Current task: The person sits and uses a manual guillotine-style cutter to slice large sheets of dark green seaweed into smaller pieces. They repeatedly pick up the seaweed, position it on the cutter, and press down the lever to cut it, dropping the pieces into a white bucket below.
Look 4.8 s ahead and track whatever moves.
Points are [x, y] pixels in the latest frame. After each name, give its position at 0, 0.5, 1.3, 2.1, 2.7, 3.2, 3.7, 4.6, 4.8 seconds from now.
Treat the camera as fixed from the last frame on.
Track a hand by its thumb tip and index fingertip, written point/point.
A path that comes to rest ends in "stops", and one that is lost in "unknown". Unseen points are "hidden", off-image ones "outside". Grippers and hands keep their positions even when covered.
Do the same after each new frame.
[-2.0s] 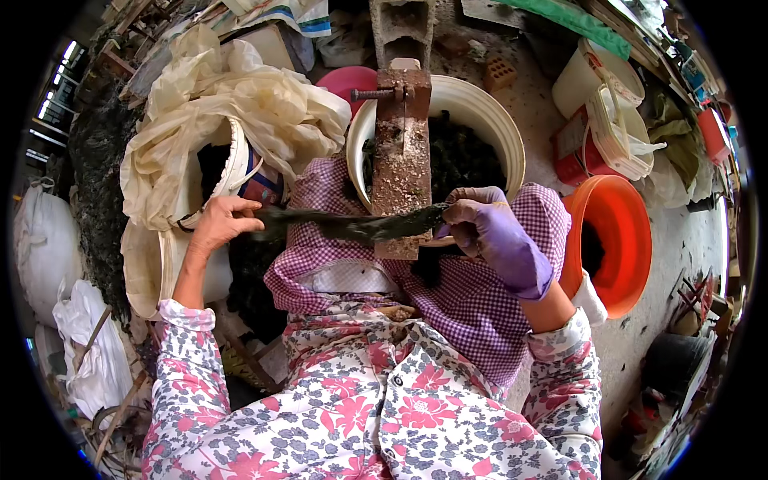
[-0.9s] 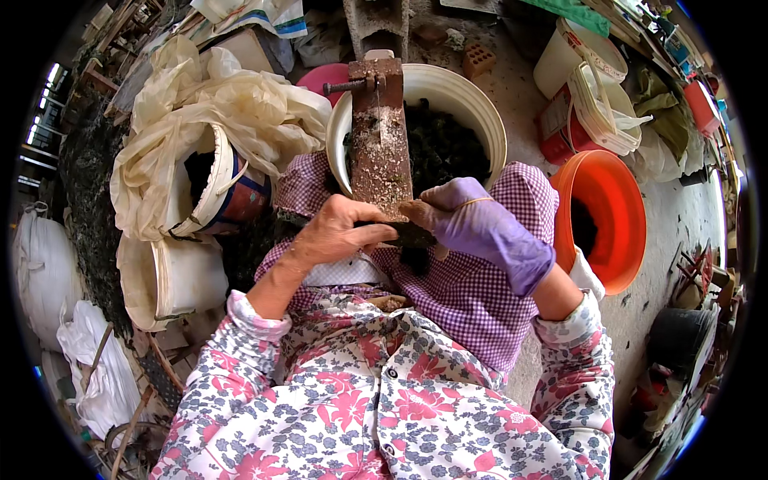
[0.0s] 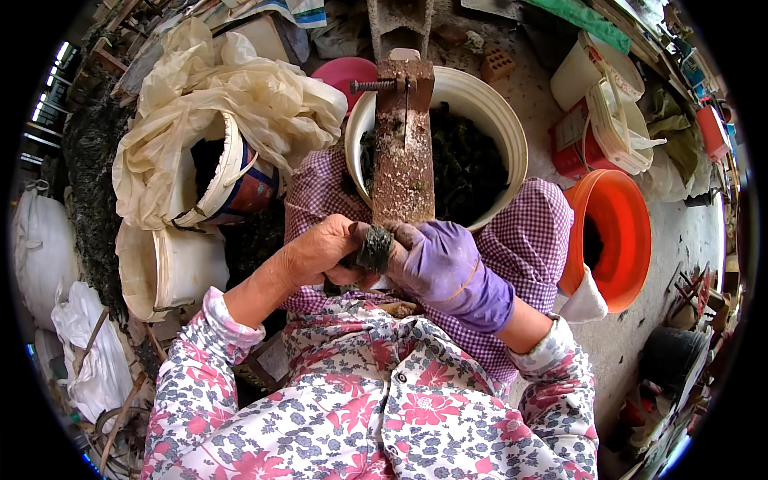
dark green seaweed strip: [374, 248] [406, 188] [421, 217] [396, 238] [395, 116] [410, 165] [407, 199] [412, 236] [401, 217]
left hand: [371, 235]/[379, 259] [378, 189]/[386, 180] [408, 206]/[427, 193] [389, 234]/[394, 216] [373, 125]/[371, 120] [410, 169]/[414, 152] [363, 209]/[365, 213] [402, 256]/[403, 226] [390, 235]/[389, 226]
right hand: [394, 266]/[396, 248] [411, 196]/[410, 178] [426, 217]/[418, 210] [439, 220]/[428, 191] [427, 120]/[437, 116] [425, 163]/[424, 152] [462, 178]/[458, 180] [442, 223]/[436, 221] [473, 200]/[466, 185]

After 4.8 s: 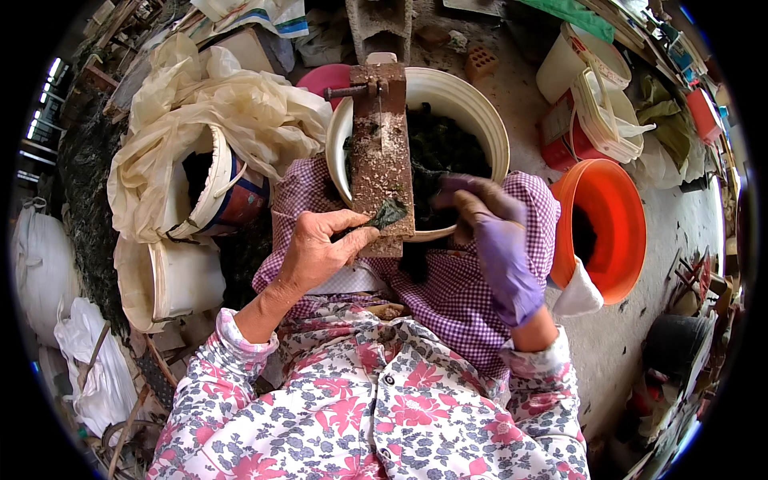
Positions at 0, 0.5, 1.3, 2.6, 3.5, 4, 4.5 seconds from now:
dark green seaweed strip: [382, 217] [381, 246] [360, 218] [402, 219] [379, 213] [366, 241] [378, 115]
left hand: [372, 235]/[371, 227] [341, 241]/[345, 232] [349, 207]/[369, 222] [386, 225]/[392, 216] [333, 217]/[336, 213] [370, 247]/[377, 237] [357, 125]/[357, 121]
right hand: [451, 196]/[445, 182] [407, 236]/[404, 243] [372, 227]/[354, 195] [400, 222]/[392, 204] [411, 196]/[410, 192] [384, 252]/[382, 222] [412, 122]/[413, 117]

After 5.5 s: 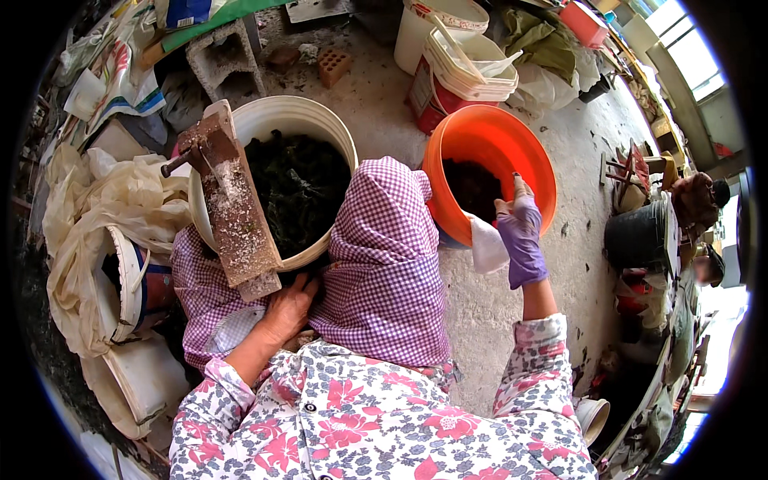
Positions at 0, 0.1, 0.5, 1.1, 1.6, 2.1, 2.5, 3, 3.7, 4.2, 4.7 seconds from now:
broad dark green seaweed strip: [312, 288] [314, 288] [290, 314] [182, 250] [199, 259] [215, 256] [229, 269] [228, 257] [234, 216] [237, 227] [203, 226]
left hand: [303, 299]/[318, 277] [303, 299]/[312, 283] [271, 323]/[289, 305] [103, 232]/[114, 228] [131, 300]/[137, 303] [228, 252]/[224, 228] [208, 242]/[226, 242] [212, 232]/[213, 235] [216, 177]/[212, 180] [203, 183]/[205, 191] [187, 191]/[179, 190]
right hand: [500, 198]/[514, 175] [502, 197]/[510, 179] [465, 174]/[462, 161] [255, 271]/[258, 267] [242, 230]/[238, 224] [228, 216]/[232, 234] [220, 255]/[224, 252] [223, 234]/[234, 230] [231, 168]/[235, 164] [235, 183]/[242, 178] [199, 229]/[208, 216]

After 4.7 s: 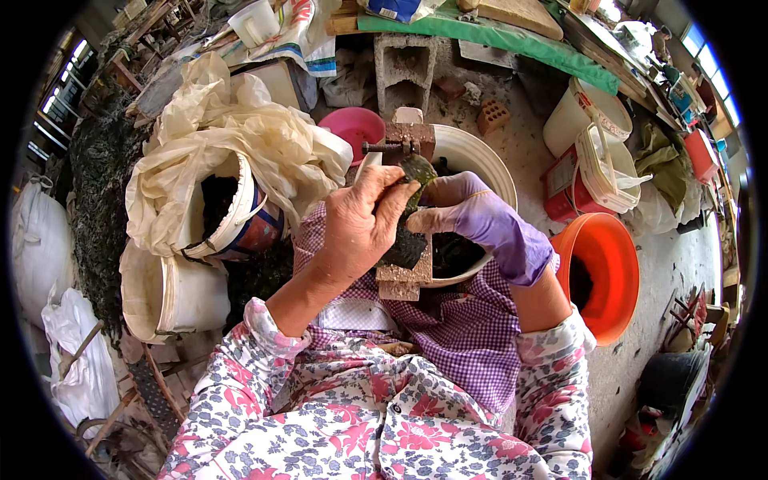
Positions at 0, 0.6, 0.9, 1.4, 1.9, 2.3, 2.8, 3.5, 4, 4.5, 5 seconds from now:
broad dark green seaweed strip: [408, 222] [387, 235] [409, 265] [392, 254] [422, 255] [387, 246] [392, 260] [396, 250] [329, 219] [326, 237] [314, 282]
left hand: [410, 185]/[401, 179] [361, 171]/[390, 197] [397, 236]/[409, 255] [396, 208]/[399, 218] [433, 222]/[422, 220] [387, 191]/[394, 212] [402, 232]/[403, 239] [401, 217]/[399, 227] [317, 172]/[320, 176] [334, 230]/[337, 231] [285, 281]/[286, 269]
right hand: [408, 224]/[406, 213] [408, 231]/[418, 236] [431, 242]/[429, 232] [421, 275]/[434, 259] [412, 264]/[429, 261] [411, 245]/[431, 260] [411, 277]/[432, 265] [424, 260]/[428, 256] [422, 236]/[433, 239] [376, 251]/[377, 178] [340, 299]/[338, 287]

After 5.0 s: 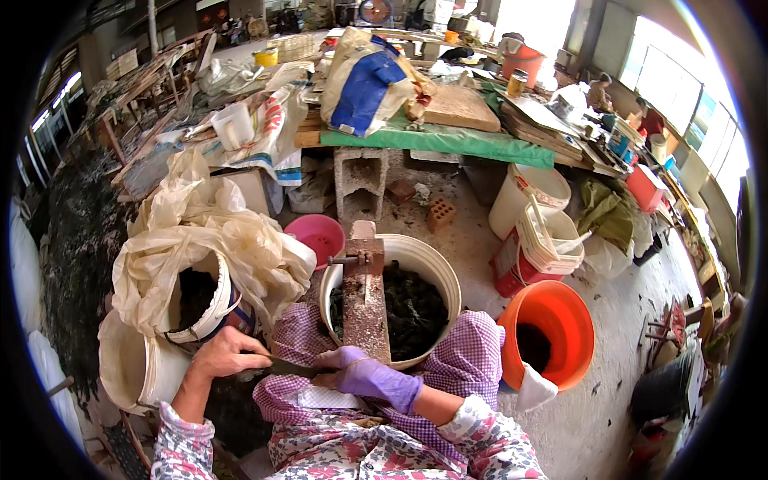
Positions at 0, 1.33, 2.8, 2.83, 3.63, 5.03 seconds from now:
broad dark green seaweed strip: [292, 368] [355, 373] [334, 383] [333, 381] [361, 358] [354, 370]
left hand: [267, 367]/[267, 358] [355, 370]/[356, 372] [333, 363]/[346, 380] [332, 360]/[345, 376] [347, 353]/[356, 353] [338, 372]/[342, 361]
right hand: [315, 381]/[312, 373] [360, 355]/[358, 363] [355, 393]/[352, 375] [355, 390]/[352, 372] [359, 363]/[358, 350] [366, 383]/[363, 383]

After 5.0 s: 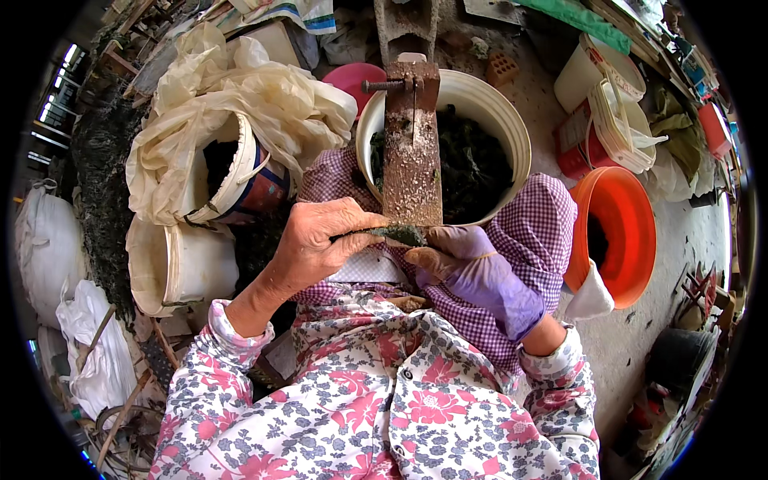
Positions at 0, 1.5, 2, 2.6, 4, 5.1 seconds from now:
broad dark green seaweed strip: [396, 234] [371, 134] [407, 167] [404, 191] [433, 236] [405, 260]
left hand: [374, 236]/[380, 221] [359, 139]/[363, 127] [398, 179]/[399, 172] [367, 174]/[363, 159] [418, 234]/[414, 228] [364, 254]/[360, 248]
right hand: [409, 254]/[407, 253] [462, 141]/[469, 130] [442, 160]/[436, 164] [451, 188]/[452, 198] [448, 202]/[444, 219] [435, 238]/[430, 252]

